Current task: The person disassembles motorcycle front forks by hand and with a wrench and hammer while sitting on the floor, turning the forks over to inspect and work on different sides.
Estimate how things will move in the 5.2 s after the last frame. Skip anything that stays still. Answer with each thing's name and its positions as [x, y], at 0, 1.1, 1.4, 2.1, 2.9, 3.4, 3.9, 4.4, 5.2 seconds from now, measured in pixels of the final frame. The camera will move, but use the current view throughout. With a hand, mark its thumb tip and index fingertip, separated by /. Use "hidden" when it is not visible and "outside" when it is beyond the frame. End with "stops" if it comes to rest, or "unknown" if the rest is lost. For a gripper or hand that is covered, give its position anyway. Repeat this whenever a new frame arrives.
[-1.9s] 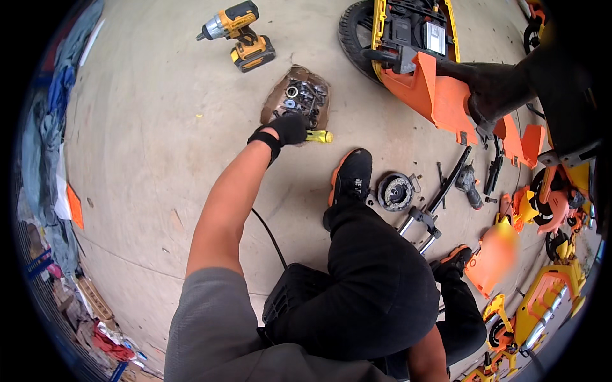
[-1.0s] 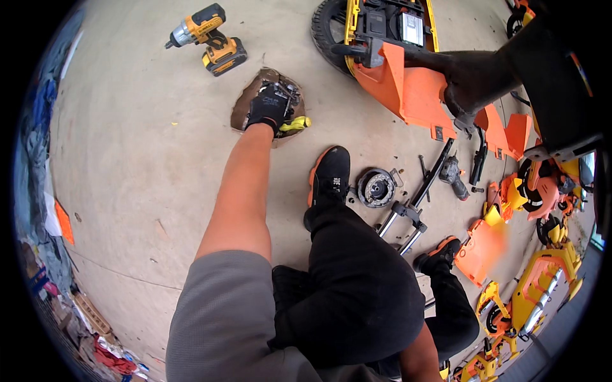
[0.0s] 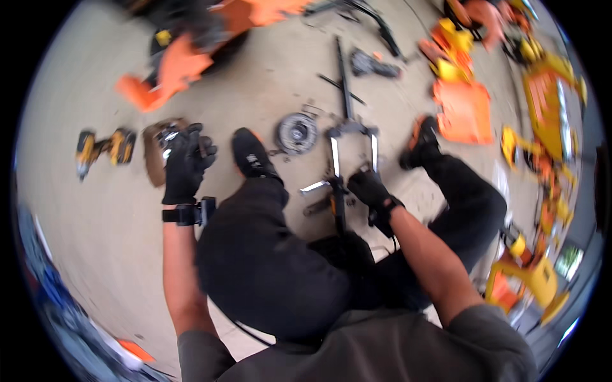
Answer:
metal hammer with brown handle: [346, 199] [366, 181] [368, 186] [396, 161] [397, 142] [394, 132] [384, 142] [380, 145] [380, 152]
left hand: [198, 131]/[205, 126] [350, 114]/[348, 111] [334, 117]/[333, 113] [343, 123]/[338, 122] [349, 123]/[347, 120] [350, 129]/[354, 120] [352, 131]/[356, 121] stops
right hand: [351, 185]/[355, 186] [371, 189]/[374, 191] [371, 189]/[370, 193] [391, 165]/[390, 171] [392, 145]/[390, 149] [390, 136]/[386, 141] [376, 147]/[375, 153] [375, 149]/[375, 156] [374, 155]/[376, 163]

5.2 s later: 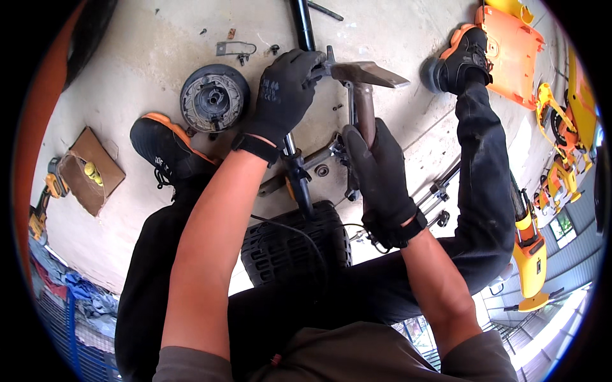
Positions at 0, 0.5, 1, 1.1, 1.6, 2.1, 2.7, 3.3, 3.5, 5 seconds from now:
metal hammer with brown handle: [365, 115] [381, 111] [382, 107] [381, 106] [378, 102] [337, 104] [346, 102] [342, 103] [337, 107] [416, 94]
small metal punch bit: hidden [293, 67] [295, 62] [296, 62] [298, 61] hidden hidden hidden hidden [280, 53]
left hand: [311, 77]/[320, 57] [288, 80]/[296, 61] [289, 73]/[296, 55] [290, 72]/[297, 55] [292, 70]/[298, 56] [282, 80]/[285, 64] [268, 86]/[263, 65] [277, 86]/[271, 63] [272, 88]/[267, 66] [290, 63]/[287, 48]
right hand: [348, 132]/[352, 141] [356, 125]/[355, 138] [354, 123]/[352, 135] [353, 122]/[352, 134] [348, 120]/[348, 130] [316, 132]/[330, 126] [314, 136]/[329, 126] [312, 141]/[327, 131] [313, 140]/[328, 131] [385, 95]/[385, 102]

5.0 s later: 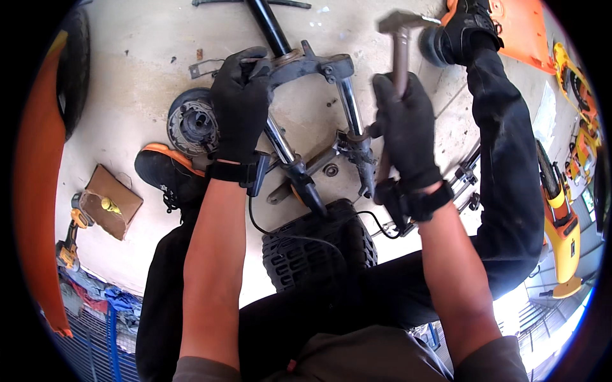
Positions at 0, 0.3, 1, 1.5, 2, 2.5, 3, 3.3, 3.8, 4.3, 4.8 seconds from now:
black and chrome front fork: [292, 69] [292, 69] [293, 70] [300, 67] [307, 64] [308, 61] [311, 60] [310, 60] [310, 60] [302, 60] [301, 60]
metal hammer with brown handle: [400, 76] [402, 98] [389, 109] [389, 109] [389, 109] [389, 109] [400, 103] [396, 108] [397, 100] stops
small metal punch bit: [251, 60] [248, 67] [234, 80] [238, 65] [266, 67] [285, 56] hidden hidden hidden hidden hidden
left hand: [264, 68]/[259, 53] [260, 72]/[259, 58] [249, 83]/[248, 77] [255, 70]/[253, 57] [275, 75]/[274, 61] [285, 66]/[286, 51] [285, 63]/[288, 51] [286, 60]/[288, 51] [284, 57]/[280, 53] [286, 76]/[271, 71] [278, 76]/[265, 75]
right hand: [374, 82]/[378, 89] [398, 83]/[390, 91] [270, 140]/[285, 125] [269, 126]/[283, 119] [268, 124]/[283, 114] [356, 70]/[352, 82] [406, 62]/[402, 70] [409, 65]/[419, 77] [392, 72]/[398, 85] stops

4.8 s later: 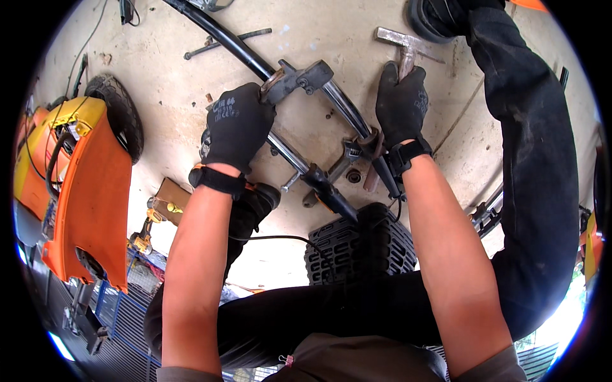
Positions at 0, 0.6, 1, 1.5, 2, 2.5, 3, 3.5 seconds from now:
left hand: [268, 104]/[258, 105] [278, 101]/[270, 102] [283, 102]/[276, 94] [273, 93]/[269, 94] [271, 103]/[272, 107] [276, 110]/[276, 112] [280, 103]/[280, 108] [277, 103]/[276, 107]
right hand: [389, 65]/[404, 76] [302, 84]/[316, 83] [296, 112]/[283, 97] [286, 112]/[277, 103] [288, 106]/[275, 101] [291, 114]/[277, 100] [288, 116]/[276, 94] [279, 116]/[267, 96]

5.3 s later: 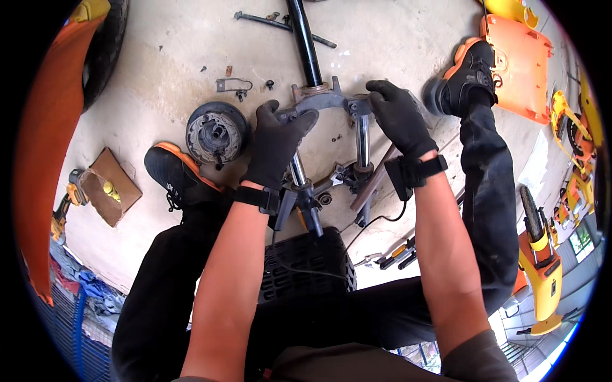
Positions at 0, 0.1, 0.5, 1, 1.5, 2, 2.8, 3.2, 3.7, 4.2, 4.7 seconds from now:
black and chrome front fork: [318, 99] [317, 99] [344, 110] [464, 363] outside outside [521, 381] hidden [517, 379] [511, 380] outside
left hand: [311, 111]/[284, 105] [310, 112]/[293, 107] [352, 158]/[342, 133] outside unknown
right hand: [371, 93]/[367, 92] [363, 91]/[361, 96] [397, 97]/[374, 94] [515, 280]/[559, 289] unknown

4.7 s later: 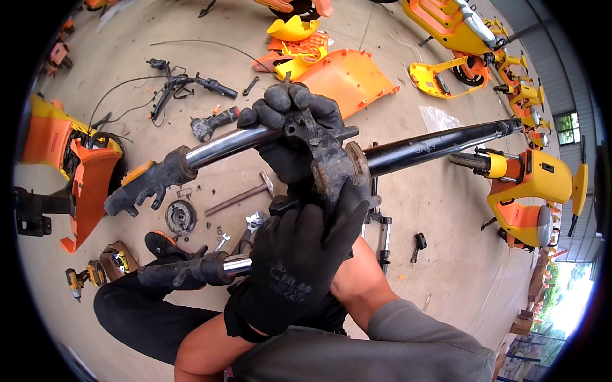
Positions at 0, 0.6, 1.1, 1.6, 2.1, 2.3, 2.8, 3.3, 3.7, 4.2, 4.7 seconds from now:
black and chrome front fork: [334, 168] [337, 167] [299, 137] [286, 137] [279, 144] [276, 145] [262, 157] [247, 167] [232, 164] [226, 161] [227, 162]
left hand: [329, 242]/[346, 200] [330, 240]/[348, 194] [315, 207]/[290, 128] [314, 217]/[298, 127] [309, 219]/[290, 133] [307, 218]/[281, 133] [295, 222]/[262, 151] [275, 226]/[226, 147] [276, 232]/[202, 152] [260, 233]/[195, 150] [261, 231]/[198, 151]
right hand: [318, 98]/[302, 102] [313, 106]/[313, 105] [302, 90]/[288, 94] [277, 103]/[266, 100] [262, 115]/[265, 106] [257, 114]/[262, 104] [249, 126]/[261, 102] [272, 118]/[277, 115] [263, 112]/[255, 110] [269, 114]/[260, 113] [265, 117]/[260, 114]

